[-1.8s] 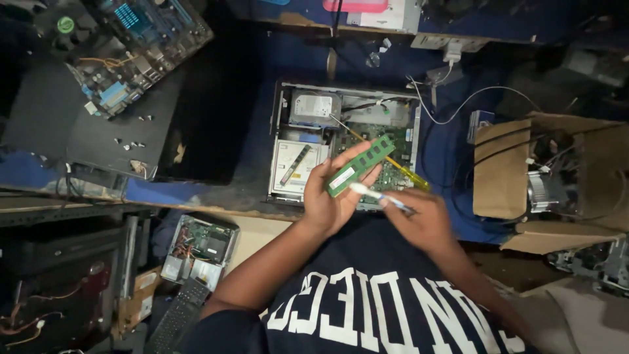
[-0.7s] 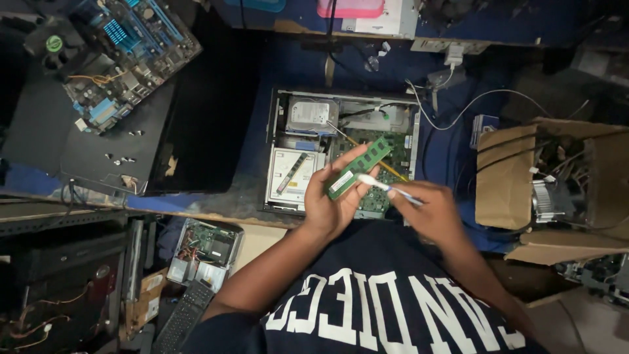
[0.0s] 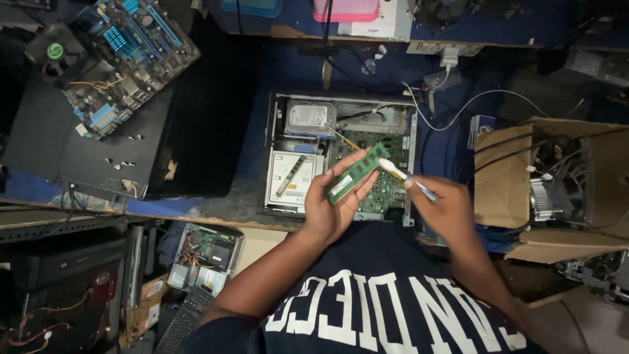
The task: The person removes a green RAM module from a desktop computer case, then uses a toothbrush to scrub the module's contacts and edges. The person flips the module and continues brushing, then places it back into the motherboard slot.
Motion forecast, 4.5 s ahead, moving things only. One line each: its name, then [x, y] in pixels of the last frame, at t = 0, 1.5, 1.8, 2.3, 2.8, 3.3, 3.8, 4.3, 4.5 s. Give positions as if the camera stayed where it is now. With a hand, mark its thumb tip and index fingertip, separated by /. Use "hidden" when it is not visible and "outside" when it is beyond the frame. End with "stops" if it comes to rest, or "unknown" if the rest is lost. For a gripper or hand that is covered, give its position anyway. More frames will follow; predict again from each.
green RAM module with white label: [357, 172] [377, 166] [377, 172] [376, 192] [383, 194] [388, 188] [392, 175] [395, 166] [394, 176]
white and blue toothbrush: [413, 182] [392, 207] [402, 199] [431, 190] [433, 189] [419, 198] [404, 210] [428, 183] [441, 181]
left hand: [331, 168]/[365, 150] [333, 159]/[380, 148] [329, 163]/[381, 150] [335, 182]/[381, 173] [354, 184]/[388, 175] [359, 180]/[383, 165] [368, 173]/[387, 154] [374, 170]/[387, 144] [375, 181]/[387, 154]
right hand: [408, 184]/[407, 175] [387, 212]/[385, 204] [397, 203]/[395, 196] [428, 193]/[427, 186] [429, 191]/[428, 184] [416, 201]/[414, 193] [401, 216]/[397, 207] [425, 186]/[425, 178] [437, 185]/[436, 177]

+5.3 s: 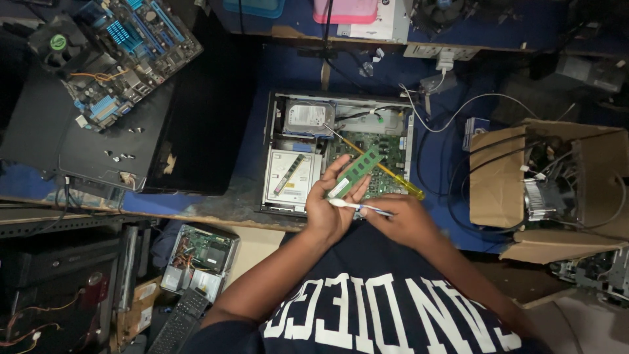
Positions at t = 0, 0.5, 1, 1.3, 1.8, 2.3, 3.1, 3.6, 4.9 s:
green RAM module with white label: [355, 174] [359, 169] [367, 173] [375, 173] [392, 171] [400, 174] [334, 194] [326, 193] [315, 200]
white and blue toothbrush: [367, 208] [411, 167] [385, 202] [408, 189] [424, 192] [442, 189] [351, 210] [349, 205] [349, 211]
left hand: [332, 180]/[346, 156] [336, 173]/[350, 150] [344, 177]/[360, 155] [352, 176]/[367, 153] [363, 163]/[386, 150] [368, 164]/[407, 155] [315, 180]/[349, 181] [307, 179]/[340, 181] [299, 185]/[335, 184]
right hand: [363, 213]/[363, 205] [407, 171]/[409, 164] [380, 207]/[380, 198] [404, 193]/[403, 185] [421, 194]/[420, 187] [413, 207]/[415, 195] [340, 205]/[336, 196] [327, 201]/[330, 193] [325, 204]/[329, 197]

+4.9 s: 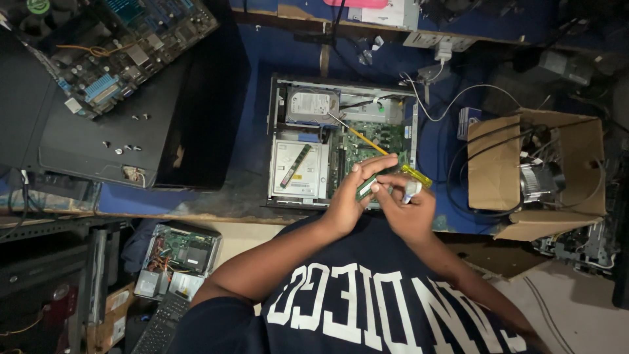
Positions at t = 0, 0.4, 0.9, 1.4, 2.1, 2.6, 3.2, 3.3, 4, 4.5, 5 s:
green RAM module with white label: [374, 182] [368, 188] [370, 191] [372, 192] [369, 213] [370, 208] [384, 205] [385, 207] [380, 202] [379, 206] [385, 216]
white and blue toothbrush: [409, 194] [393, 199] [383, 204] [384, 223] [386, 214] [381, 221] [382, 234] [382, 236] [378, 249] [384, 251] [389, 259]
left hand: [355, 163]/[394, 161] [353, 168]/[390, 167] [351, 173]/[385, 170] [345, 177]/[384, 175] [360, 192]/[387, 185] [361, 203]/[386, 189] [362, 213]/[389, 194] [362, 214]/[389, 195] [356, 206]/[384, 189] [350, 202]/[386, 194] [360, 228]/[387, 204]
right hand: [376, 187]/[381, 179] [373, 194]/[377, 183] [381, 205]/[378, 190] [368, 203]/[370, 194] [386, 218]/[382, 204] [386, 220]/[380, 209] [383, 226]/[380, 217] [384, 227]/[380, 217] [371, 230]/[372, 226] [365, 233]/[375, 229] [370, 236]/[379, 232]

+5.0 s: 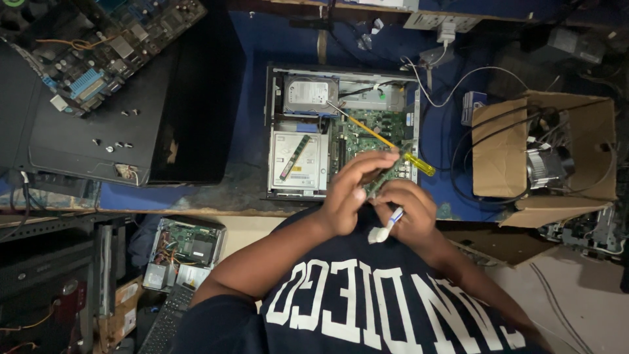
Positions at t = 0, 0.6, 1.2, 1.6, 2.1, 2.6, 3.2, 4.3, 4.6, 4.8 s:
white and blue toothbrush: [391, 222] [392, 222] [389, 209] [379, 212] [378, 212] [376, 213] [390, 206] [427, 176] [434, 173] [446, 172]
left hand: [360, 185]/[389, 161] [353, 210]/[385, 171] [371, 179]/[383, 151] [363, 169]/[374, 150] [361, 172]/[374, 154] [362, 172]/[374, 154] [357, 167]/[370, 152] [357, 171]/[371, 160] [360, 162]/[377, 164] [372, 180]/[382, 171]
right hand: [372, 200]/[381, 194] [372, 199]/[383, 197] [370, 191]/[377, 183] [361, 193]/[364, 185] [359, 196]/[361, 189] [358, 198]/[359, 191] [364, 191]/[368, 185] [393, 172]/[411, 162] [401, 170]/[403, 170] [412, 167]/[412, 170]

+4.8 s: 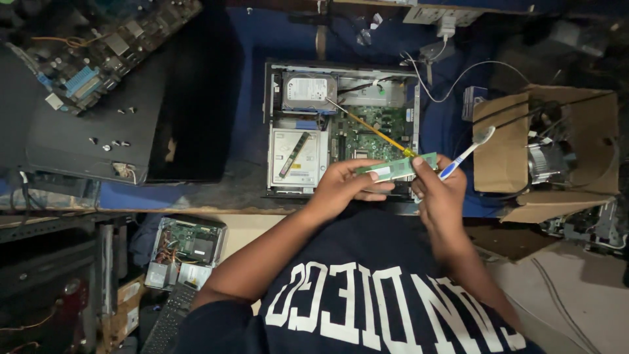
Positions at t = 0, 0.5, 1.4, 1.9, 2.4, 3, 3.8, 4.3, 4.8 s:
green RAM module with white label: [395, 169] [400, 181] [422, 168] hidden hidden [406, 194] [410, 202] [409, 208] [395, 198]
white and blue toothbrush: [455, 164] [460, 175] [483, 220] [474, 226] [452, 222] [452, 201] [450, 186] [485, 171] [464, 185]
left hand: [375, 174]/[386, 164] [385, 186]/[383, 185] [432, 157]/[432, 157] unknown
right hand: [418, 160]/[418, 163] [416, 175]/[415, 173] [486, 236]/[475, 248] [473, 238]/[466, 250] [454, 227]/[456, 234] [453, 208]/[464, 207] [445, 192]/[450, 193] [485, 173]/[477, 177] [461, 190]/[458, 182]

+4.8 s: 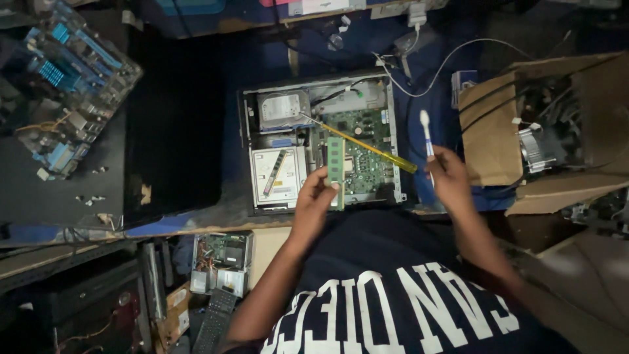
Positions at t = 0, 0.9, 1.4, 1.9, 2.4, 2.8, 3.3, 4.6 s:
green RAM module with white label: [336, 173] [357, 223] [361, 229] [366, 231] [360, 226] [338, 192] [357, 198] [371, 217]
white and blue toothbrush: [429, 148] [399, 214] [398, 226] [404, 194] [410, 177] [395, 193] [393, 216] [394, 220]
left hand: [336, 186]/[334, 171] [356, 225]/[356, 223] [358, 230]/[357, 233] [364, 232]/[361, 236] [356, 222]/[356, 220] [336, 194]/[337, 191] [355, 198]/[358, 190] [366, 212]/[372, 215]
right hand: [426, 154]/[424, 146] [389, 230]/[408, 213] [391, 229]/[405, 214] [395, 201]/[397, 198] [406, 182]/[401, 184] [399, 201]/[389, 192] [388, 218]/[384, 215] [399, 224]/[392, 231]

